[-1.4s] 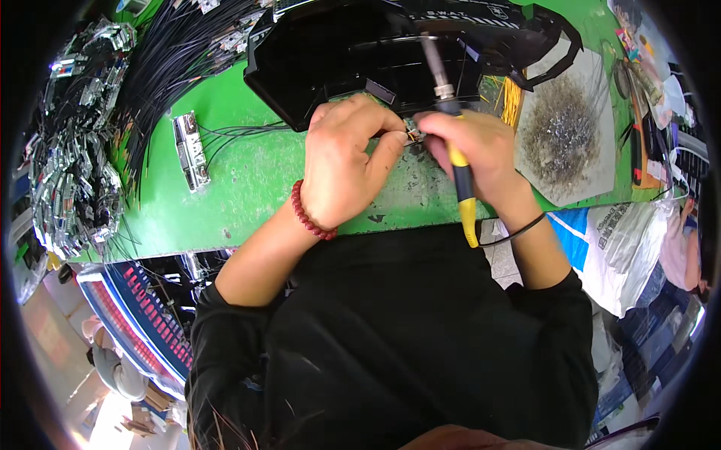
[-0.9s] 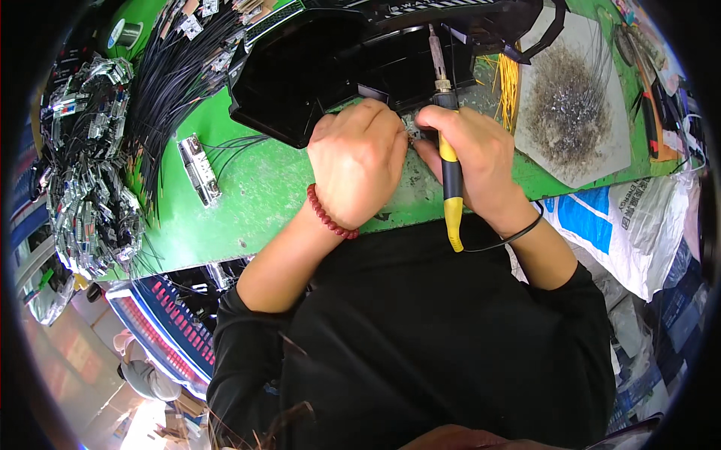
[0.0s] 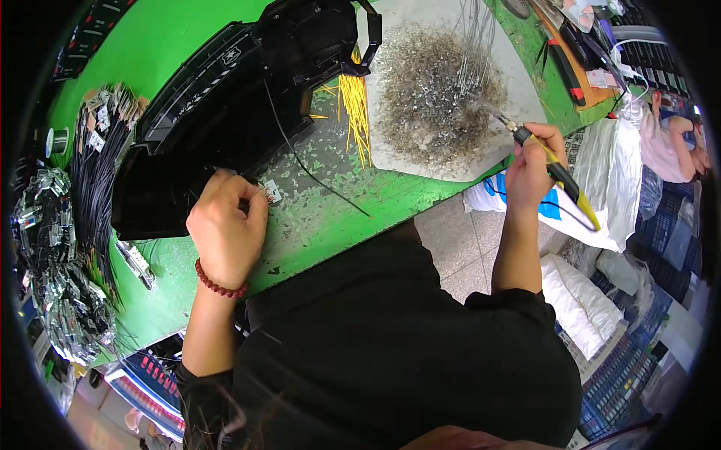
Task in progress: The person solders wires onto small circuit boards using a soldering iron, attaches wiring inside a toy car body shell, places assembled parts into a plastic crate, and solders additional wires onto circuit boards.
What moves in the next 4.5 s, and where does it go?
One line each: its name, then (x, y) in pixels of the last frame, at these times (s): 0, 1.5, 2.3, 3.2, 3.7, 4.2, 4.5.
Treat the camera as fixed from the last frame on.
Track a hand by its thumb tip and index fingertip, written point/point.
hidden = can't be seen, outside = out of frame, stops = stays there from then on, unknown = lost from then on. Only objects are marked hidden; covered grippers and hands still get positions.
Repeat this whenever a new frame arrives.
yellow and black soldering iron: (541, 155) (368, 197) (364, 205) (370, 210) (373, 209) (368, 214) (344, 199)
right hand: (526, 136)/(525, 125) (344, 196)/(347, 174) (343, 206)/(345, 181) (348, 213)/(354, 184) (349, 206)/(345, 186) (350, 218)/(353, 183) (326, 195)/(306, 199)

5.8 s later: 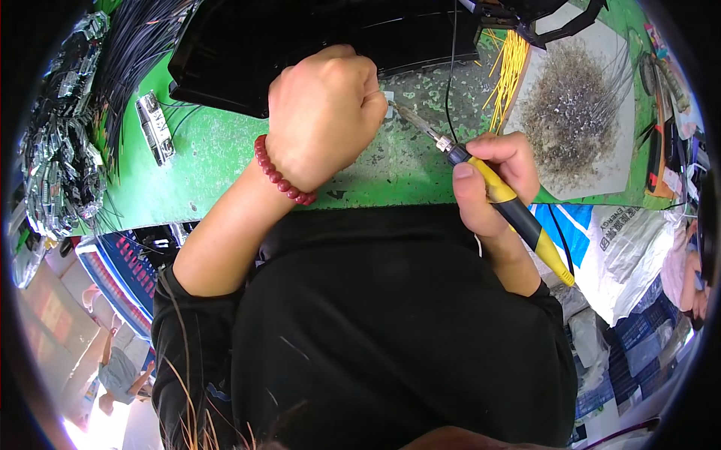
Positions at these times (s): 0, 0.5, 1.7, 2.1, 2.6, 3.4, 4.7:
yellow and black soldering iron: (487, 182) (491, 182) (456, 142) (454, 131) (487, 152) (516, 174) (491, 187)
small circuit board with black wire: (388, 105) (387, 105) (388, 105) (392, 99) (408, 91) hidden (429, 115)
black wire of car shell: (449, 84) (449, 84) hidden hidden (462, 63) (455, 129) (395, 150)
left hand: (365, 91)/(359, 99) (367, 93)/(358, 98) (372, 103)/(364, 102) (364, 107)/(365, 93) (398, 106)/(405, 102) (427, 119)/(440, 116) (423, 120)/(407, 121)
right hand: (451, 163)/(472, 151) (453, 165)/(477, 150) (397, 124)/(420, 102) (414, 107)/(425, 85) (457, 125)/(471, 108) (469, 152)/(504, 131) (403, 214)/(456, 179)

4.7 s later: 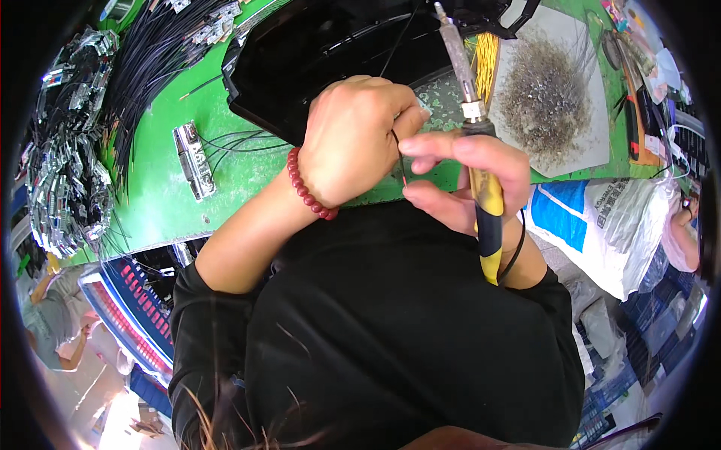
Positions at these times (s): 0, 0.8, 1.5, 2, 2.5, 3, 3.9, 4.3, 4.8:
yellow and black soldering iron: (482, 152) (498, 129) (495, 132) (492, 132) (482, 140) (517, 166) (502, 178) stops
black wire of car shell: (398, 141) (427, 130) (427, 139) (424, 142) (424, 135) (408, 115) (403, 56) stops
left hand: (418, 116)/(405, 119) (412, 138)/(412, 125) (415, 136)/(413, 128) (418, 137)/(410, 137) (410, 132)/(406, 128) (403, 120)/(397, 116) (404, 114)/(396, 113) stops
right hand: (412, 193)/(452, 143) (452, 142)/(481, 96) (443, 145)/(473, 97) (442, 147)/(470, 100) (437, 138)/(461, 104) (519, 166)/(503, 126) (477, 168)/(488, 153) (487, 173)/(497, 159) (487, 170)/(495, 156)

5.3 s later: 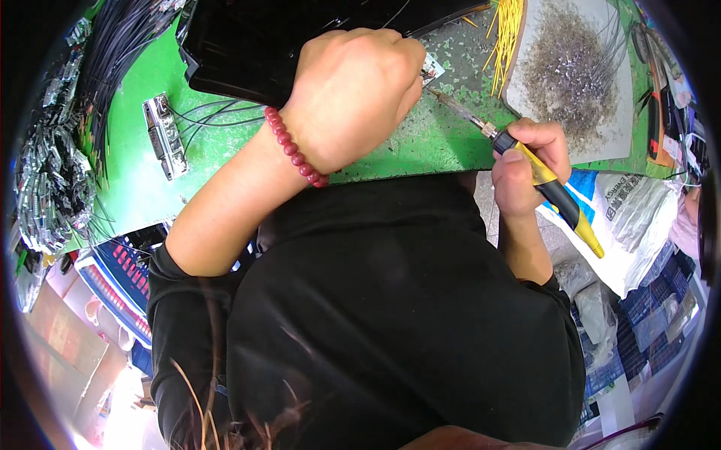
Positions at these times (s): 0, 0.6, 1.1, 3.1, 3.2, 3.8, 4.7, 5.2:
yellow and black soldering iron: (524, 157) (524, 159) (521, 158) (623, 34) (636, 30) (642, 133) (595, 168) (534, 70)
black toy car body shell: (310, 20) (310, 20) (310, 20) outside outside outside outside (184, 337)
chrome toy car grille with wires: (164, 136) (164, 136) (164, 136) (180, 93) (184, 80) hidden hidden (226, 300)
left hand: (410, 73)/(399, 71) (414, 73)/(402, 72) (414, 74)/(402, 73) (222, 9)/outside (220, 14)/outside outside outside (181, 362)/(182, 359)

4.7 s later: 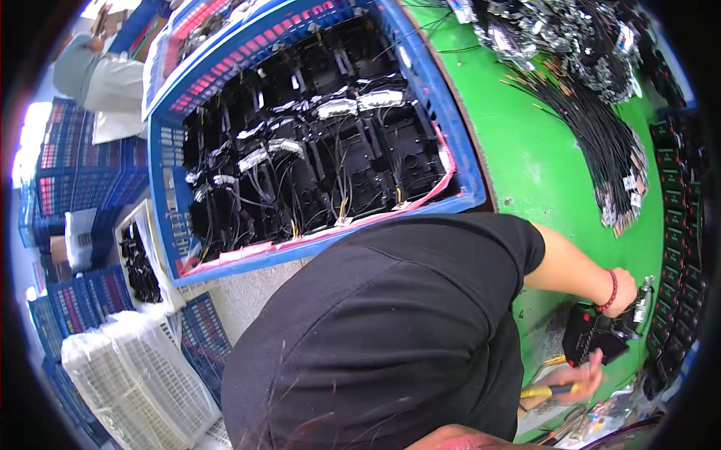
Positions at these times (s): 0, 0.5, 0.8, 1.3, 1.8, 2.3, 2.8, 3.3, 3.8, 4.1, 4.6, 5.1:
yellow and black soldering iron: (558, 389) (580, 358) (572, 350) (570, 349) (572, 349) (572, 350) (575, 347) (570, 347) (578, 341) (568, 343) (571, 343) (570, 350)
black toy car body shell: (597, 331) (244, 92) (233, 191) (229, 198) (263, 189) (254, 194) (253, 193) (254, 194) (248, 198) (248, 197) (251, 197) (258, 194)
chrome toy car grille with wires: (642, 304) (321, 165) (221, 140) (205, 159) (248, 152) (238, 159) (236, 160) (240, 161) (233, 162) (231, 162) (229, 164) (234, 159)
left hand: (613, 304)/(614, 299) (221, 88)/(215, 86) (213, 193)/(211, 192) (213, 206)/(212, 207) (250, 198)/(248, 203) (285, 188)/(258, 166) (282, 188)/(258, 171) (296, 202)/(283, 175) (273, 235)/(273, 204) (279, 232)/(281, 206) (262, 182)/(236, 173) (266, 185)/(226, 183)
right hand: (590, 371)/(600, 368) (597, 336)/(606, 332) (587, 323)/(596, 318) (583, 321)/(592, 315) (584, 323)/(594, 316) (585, 326)/(593, 319) (585, 323)/(595, 315) (581, 319)/(592, 313) (587, 317)/(597, 310) (578, 317)/(589, 310) (580, 318)/(591, 310) (580, 323)/(591, 316)

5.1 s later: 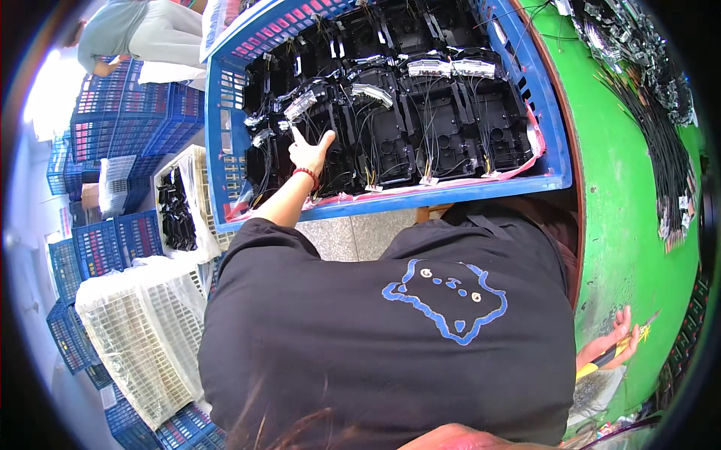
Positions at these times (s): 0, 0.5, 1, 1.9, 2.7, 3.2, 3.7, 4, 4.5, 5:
yellow and black soldering iron: (613, 352) (611, 351) (612, 355) (612, 356) (611, 356) (607, 364) (612, 350) (619, 346) (631, 340) (615, 316)
chrome toy car grille with wires: (300, 106) (302, 106) (307, 104) (308, 100) (309, 103) (313, 96) hidden hidden hidden hidden
small circuit board with black wire: hidden hidden hidden hidden hidden hidden hidden (675, 204) (657, 272) (618, 292)
left hand: (334, 135)/(288, 129) (347, 141)/(296, 125) (363, 180)/(346, 133) (347, 176)/(347, 147) (336, 149)/(295, 132) (315, 112)/(282, 105) (645, 197)/(646, 194) (673, 201)/(678, 207) (638, 310)/(649, 320) (620, 253)/(625, 258)
right hand: (628, 326)/(636, 322) (626, 323)/(633, 321) (627, 328)/(634, 326) (624, 331)/(633, 329) (625, 331)/(633, 331) (621, 342)/(630, 341) (616, 334)/(623, 336) (621, 329)/(628, 330) (636, 320)/(641, 325) (614, 306)/(629, 301)

